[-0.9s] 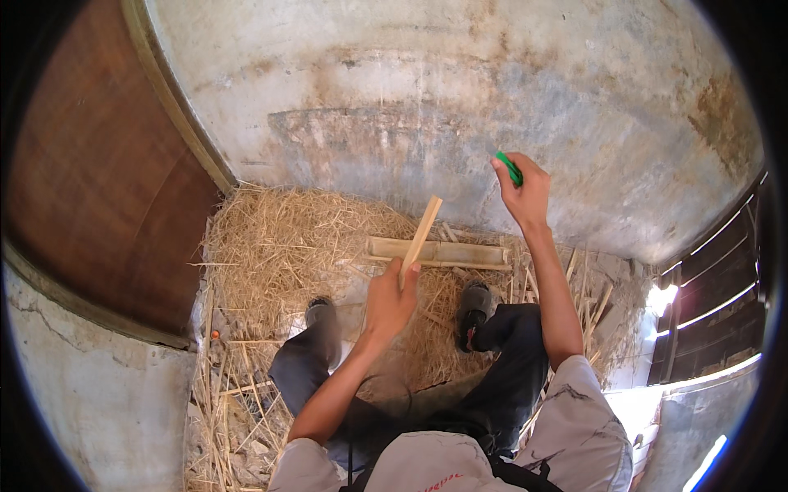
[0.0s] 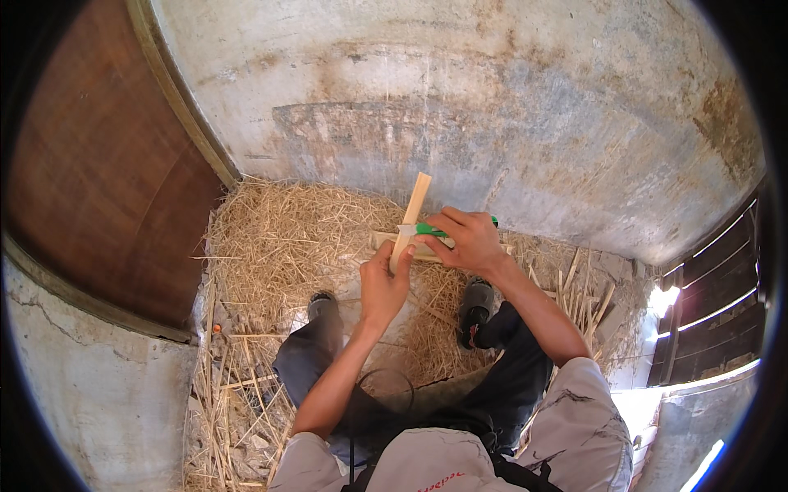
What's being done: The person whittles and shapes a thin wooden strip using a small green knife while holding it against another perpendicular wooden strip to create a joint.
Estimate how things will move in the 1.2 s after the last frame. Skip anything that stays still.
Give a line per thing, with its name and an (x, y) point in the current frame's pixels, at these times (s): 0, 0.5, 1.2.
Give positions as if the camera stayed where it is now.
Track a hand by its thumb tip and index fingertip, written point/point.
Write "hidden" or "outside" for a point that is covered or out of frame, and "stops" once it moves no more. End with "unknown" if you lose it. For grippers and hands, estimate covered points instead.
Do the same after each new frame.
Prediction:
small green knife: (443, 229) (465, 199) (480, 179)
right hand: (421, 240)/(428, 227) (442, 202)/(453, 194) (470, 178)/(467, 178)

